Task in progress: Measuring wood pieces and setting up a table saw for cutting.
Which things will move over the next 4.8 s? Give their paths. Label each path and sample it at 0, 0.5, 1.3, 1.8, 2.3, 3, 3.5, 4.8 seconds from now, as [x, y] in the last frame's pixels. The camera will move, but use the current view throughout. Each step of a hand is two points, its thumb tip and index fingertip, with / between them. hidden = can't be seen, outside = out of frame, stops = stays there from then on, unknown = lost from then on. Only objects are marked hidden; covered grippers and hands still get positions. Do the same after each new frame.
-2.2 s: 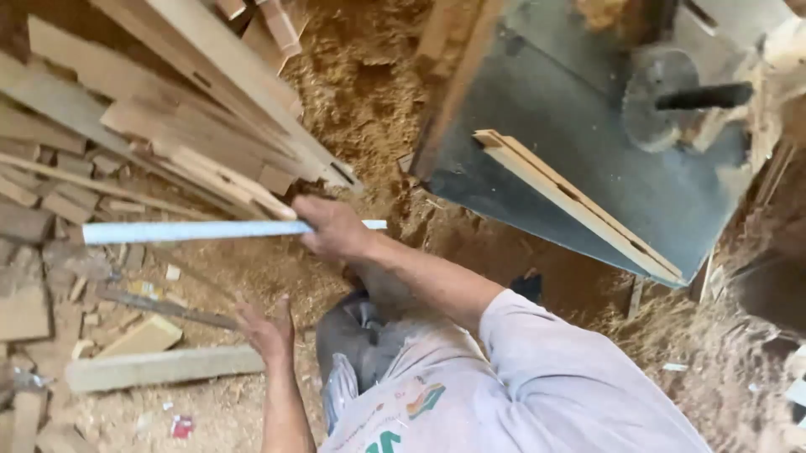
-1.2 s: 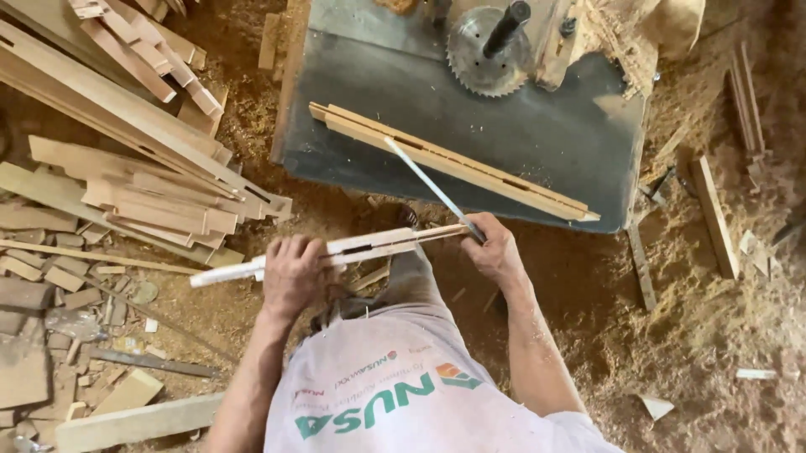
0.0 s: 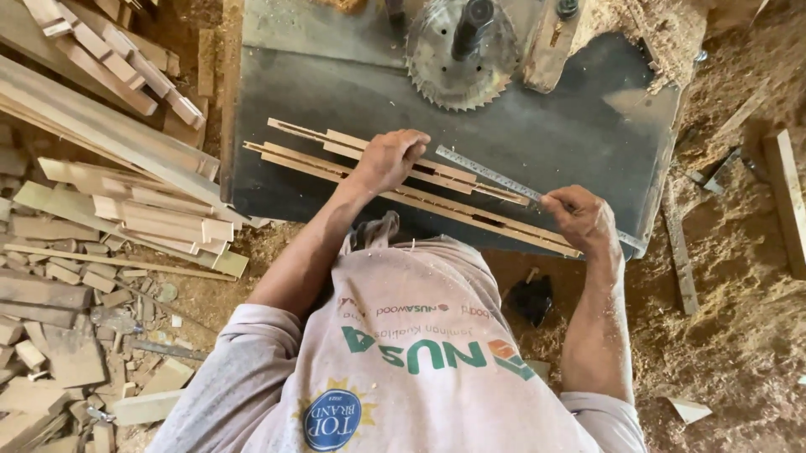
steel ruler: [539, 198] [536, 189] [529, 189] [528, 191] [525, 193] [524, 192] [521, 193] [527, 188]
left hand: [425, 147]/[428, 142] [431, 159]/[433, 154] [427, 162]/[426, 160] [426, 164]/[426, 160] stops
right hand: [542, 198]/[545, 199] [541, 191]/[546, 193] [518, 187]/[521, 186] stops

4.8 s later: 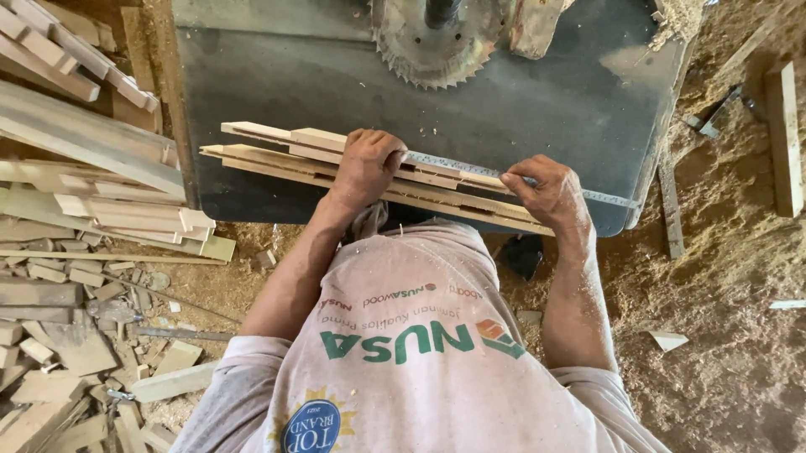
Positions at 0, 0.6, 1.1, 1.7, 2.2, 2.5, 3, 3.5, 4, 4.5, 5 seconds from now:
steel ruler: [516, 179] [514, 180] [511, 178] [513, 179] [516, 178] [519, 177] [516, 177] [487, 163] [431, 160] [421, 157] [420, 158]
left hand: [401, 157]/[400, 153] [401, 156]/[401, 152] [402, 155]/[401, 154] [403, 152]/[401, 151] [400, 152]/[399, 152] [397, 152]/[398, 152] [397, 154]/[398, 152] [396, 134]/[376, 99] [403, 150]/[401, 149] [390, 144]/[386, 143] [398, 147]/[395, 146]
right hand: [502, 177]/[507, 178] [503, 177]/[507, 179] [487, 171]/[495, 167] [468, 173]/[473, 165] [469, 171]/[471, 166] [475, 175]/[484, 166] [532, 186]/[537, 179] [513, 173]/[509, 171] [465, 167]/[465, 162] [477, 169]/[476, 167] [475, 171]/[475, 169]

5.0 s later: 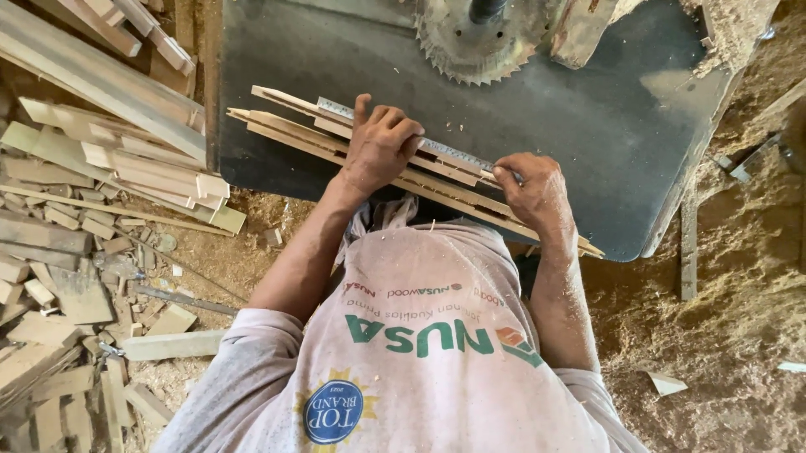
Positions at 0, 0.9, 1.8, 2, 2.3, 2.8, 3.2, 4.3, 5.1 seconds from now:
steel ruler: [441, 148] [448, 151] [477, 160] stops
left hand: [420, 135]/[417, 133] [391, 125]/[387, 120] [415, 133]/[413, 130] stops
right hand: [494, 169]/[494, 167] [511, 175]/[511, 174] [518, 176]/[517, 175] stops

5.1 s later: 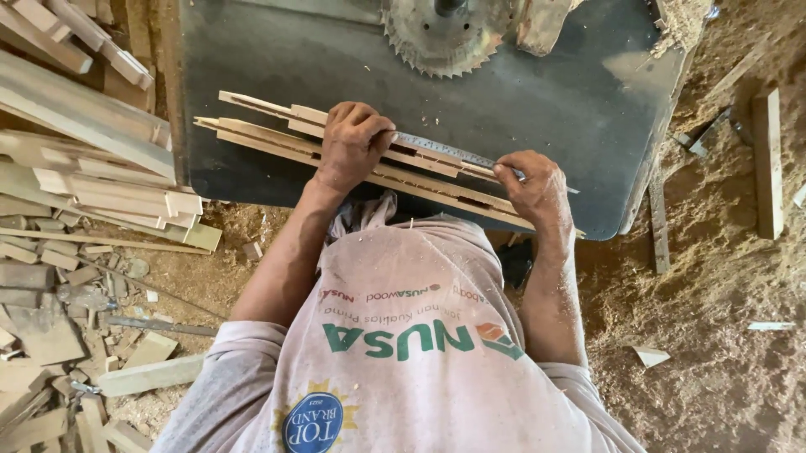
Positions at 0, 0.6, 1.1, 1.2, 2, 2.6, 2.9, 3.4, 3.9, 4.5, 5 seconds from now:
right hand: [496, 166]/[497, 167] [490, 163]/[490, 159] [471, 161]/[473, 153] [470, 160]/[472, 153] stops

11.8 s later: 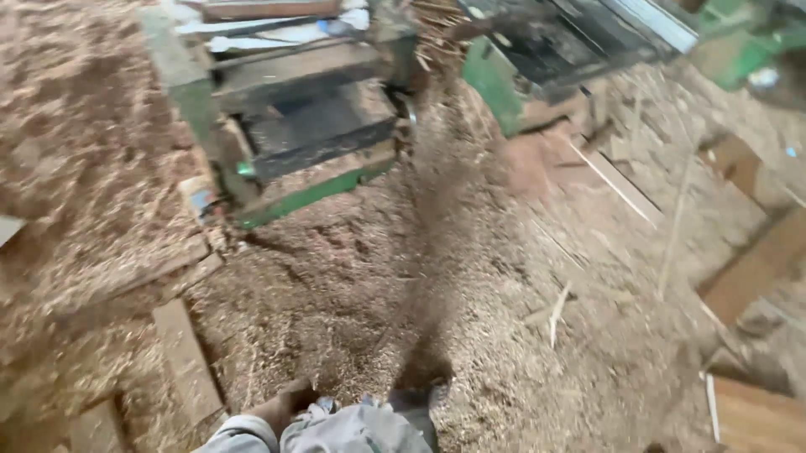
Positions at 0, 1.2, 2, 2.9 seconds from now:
steel ruler: hidden hidden [605, 62] [593, 22]
left hand: [327, 385]/[327, 377] [489, 184]/[478, 192] [557, 35]/[553, 28] [553, 20]/[537, 24]

